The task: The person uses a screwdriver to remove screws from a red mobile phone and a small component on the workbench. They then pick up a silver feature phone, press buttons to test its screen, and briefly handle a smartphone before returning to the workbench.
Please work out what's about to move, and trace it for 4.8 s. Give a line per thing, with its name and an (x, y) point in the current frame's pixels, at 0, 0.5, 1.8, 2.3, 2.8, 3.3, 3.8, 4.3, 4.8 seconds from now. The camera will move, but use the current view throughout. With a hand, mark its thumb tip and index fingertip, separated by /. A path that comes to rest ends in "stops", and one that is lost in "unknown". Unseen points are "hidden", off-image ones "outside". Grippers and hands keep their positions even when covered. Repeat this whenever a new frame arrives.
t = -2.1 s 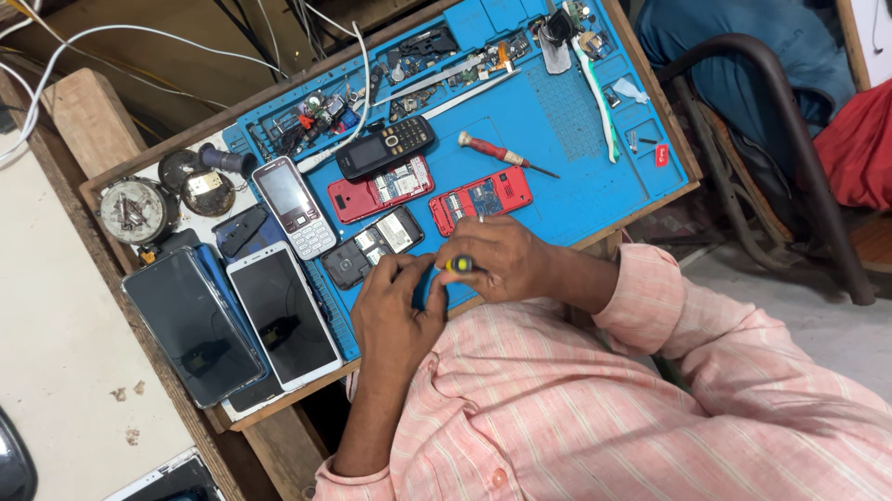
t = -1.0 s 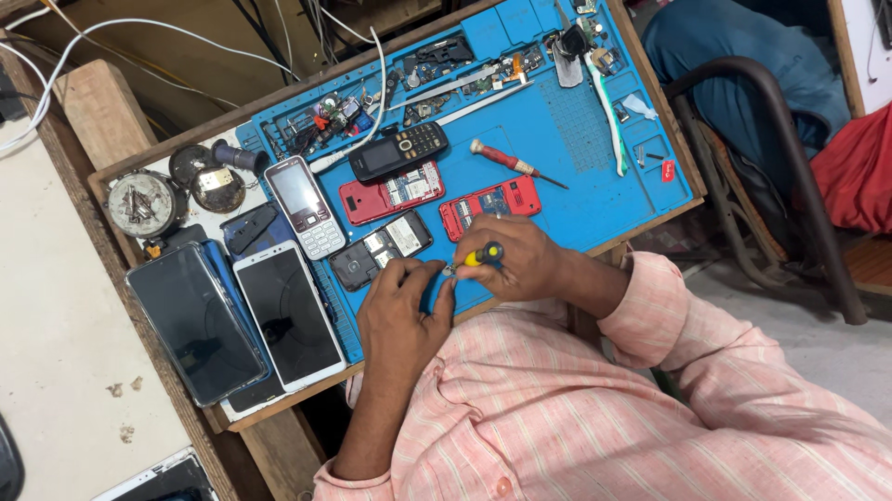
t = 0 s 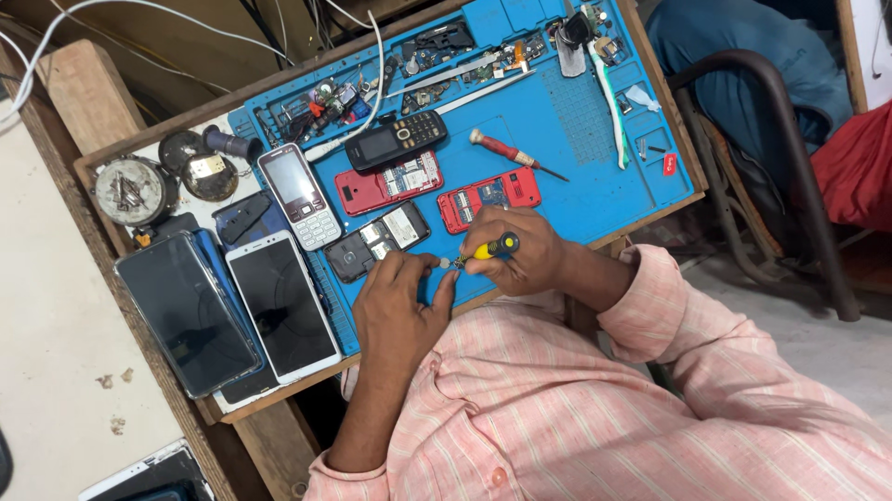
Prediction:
yellow and black screwdriver: (488, 249) (483, 254) (489, 248) (491, 248) (489, 251) (468, 277) (476, 238) (491, 234) (486, 244)
right hand: (466, 268)/(471, 246) (462, 276)/(466, 252) (463, 266)/(469, 246) (464, 264)/(471, 244) (462, 267)/(469, 246) (445, 277)/(454, 264) (449, 256)/(461, 244) (465, 254)/(471, 237) (462, 267)/(466, 246)

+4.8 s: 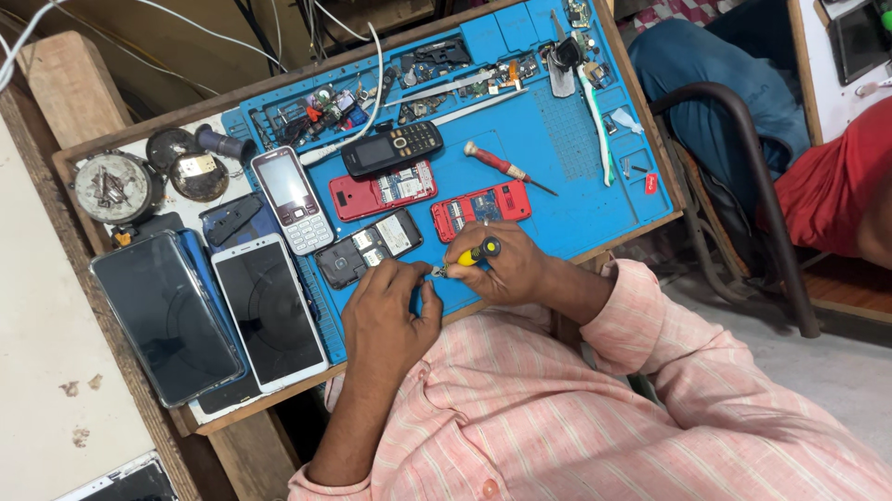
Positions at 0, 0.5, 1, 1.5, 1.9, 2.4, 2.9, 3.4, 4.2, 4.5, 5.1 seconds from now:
yellow and black screwdriver: (474, 255) (469, 271) (468, 282) (480, 251) (476, 256) (473, 263) (467, 261) (549, 256) hidden hidden (480, 235)
right hand: (450, 276)/(454, 256) (443, 289)/(452, 267) (437, 292)/(448, 275) (450, 267)/(459, 252) (447, 275)/(456, 255) (445, 282)/(451, 263) (438, 279)/(448, 261) (537, 281)/(522, 283) (669, 490)/(594, 473) outside/(628, 495) (486, 268)/(468, 246)

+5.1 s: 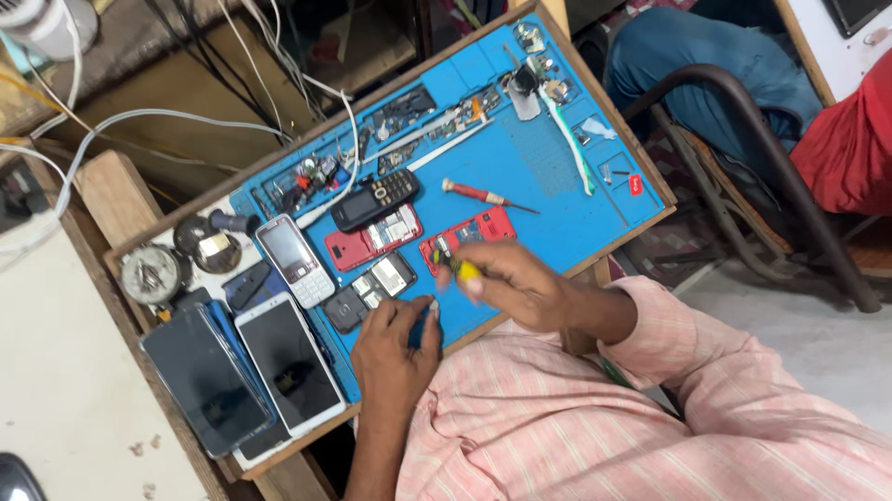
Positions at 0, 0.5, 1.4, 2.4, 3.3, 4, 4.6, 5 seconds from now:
yellow and black screwdriver: (459, 267) (469, 286) (456, 285) (443, 290) (461, 279) (458, 275) (461, 276) (464, 296)
right hand: (469, 297)/(450, 278) (452, 314)/(452, 280) (441, 307)/(437, 285) (433, 312)/(430, 297) (443, 300)/(442, 285) (440, 297)/(441, 286) (442, 297)/(443, 282) (443, 310)/(443, 294)

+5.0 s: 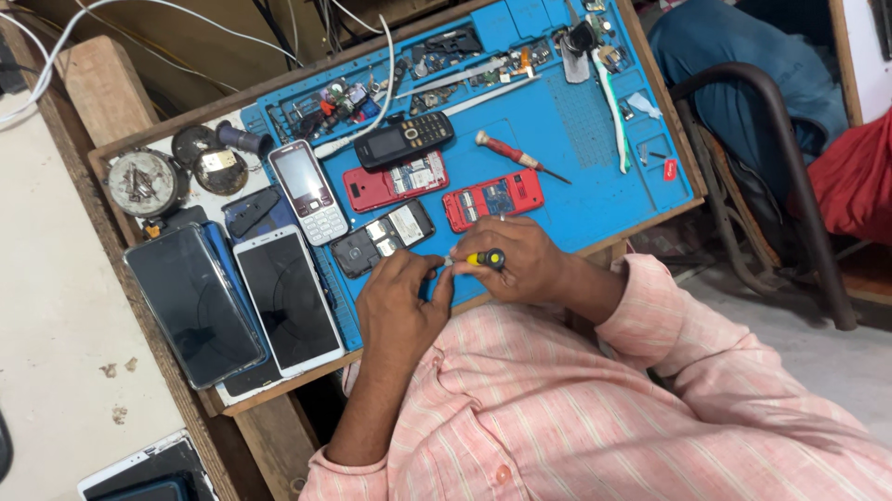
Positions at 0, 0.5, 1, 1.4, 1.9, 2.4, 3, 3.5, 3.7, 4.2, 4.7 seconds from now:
yellow and black screwdriver: (482, 259) (499, 217) (492, 230) (491, 235) (473, 252) (489, 230) (478, 255) (497, 221) (497, 227) (493, 239) (478, 265)
right hand: (457, 270)/(462, 254) (471, 235)/(476, 225) (463, 251)/(468, 236) (462, 254)/(468, 239) (453, 263)/(455, 253) (461, 250)/(466, 237) (457, 270)/(460, 256) (468, 244)/(473, 233) (471, 247)/(477, 234) (464, 259)/(470, 244) (454, 278)/(457, 264)

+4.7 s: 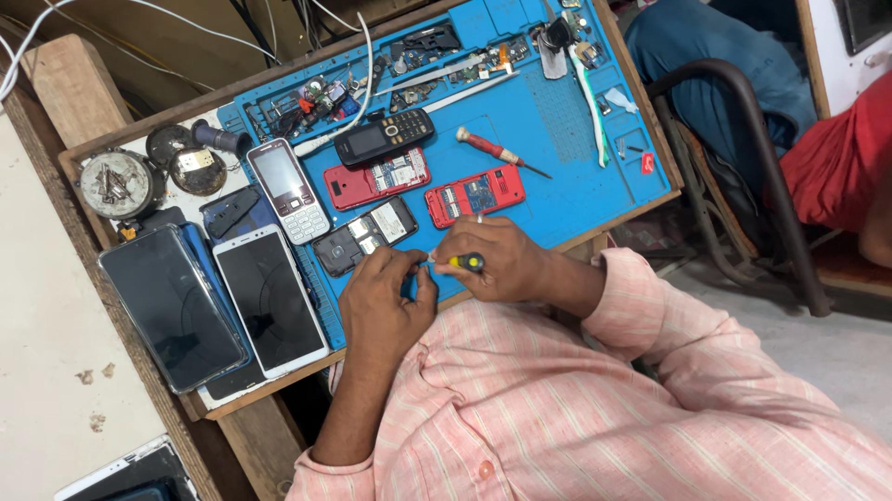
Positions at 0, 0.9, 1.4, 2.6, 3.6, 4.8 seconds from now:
yellow and black screwdriver: (464, 262) (477, 237) (462, 273) (473, 250) (465, 256) (446, 235)
left hand: (423, 271)/(423, 260) (428, 272)/(426, 259) (426, 270)/(426, 259) (427, 272)/(425, 263) (422, 307)/(432, 270) (434, 286)/(420, 262)
right hand: (440, 275)/(443, 261) (448, 257)/(454, 242) (438, 274)/(445, 261) (447, 262)/(453, 250) (435, 264)/(444, 250) (429, 261)/(447, 216)

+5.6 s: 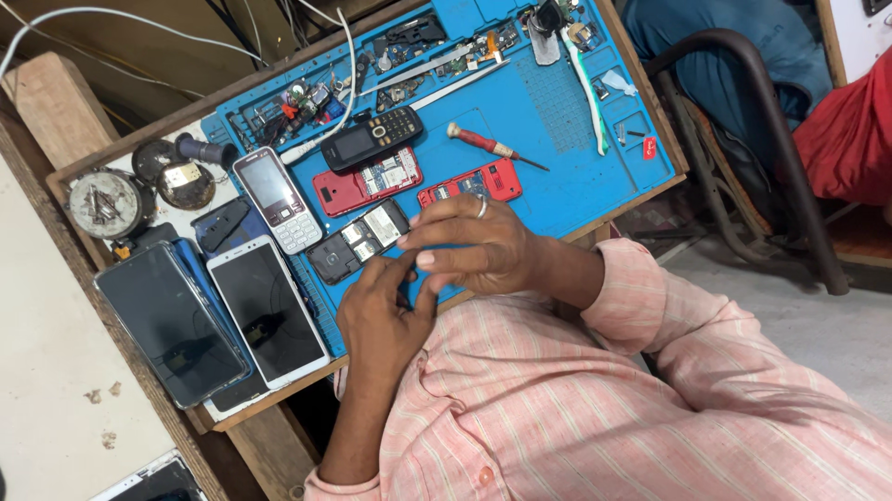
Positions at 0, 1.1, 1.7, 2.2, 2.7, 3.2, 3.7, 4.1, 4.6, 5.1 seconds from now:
left hand: (440, 280)/(417, 254) (430, 273)/(418, 257) (426, 275)/(422, 260) (427, 273)/(417, 256) (428, 274)/(418, 259) (431, 275)/(415, 265) (428, 273)/(412, 273) (428, 276)/(411, 269) (426, 274)/(415, 263) (426, 278)/(414, 259)
right hand: (423, 290)/(421, 255) (425, 276)/(428, 247) (419, 274)/(430, 236) (422, 277)/(432, 240) (428, 266)/(444, 221) (428, 280)/(436, 256) (420, 270)/(425, 265) (424, 277)/(428, 266) (422, 282)/(429, 256) (418, 283)/(427, 254)

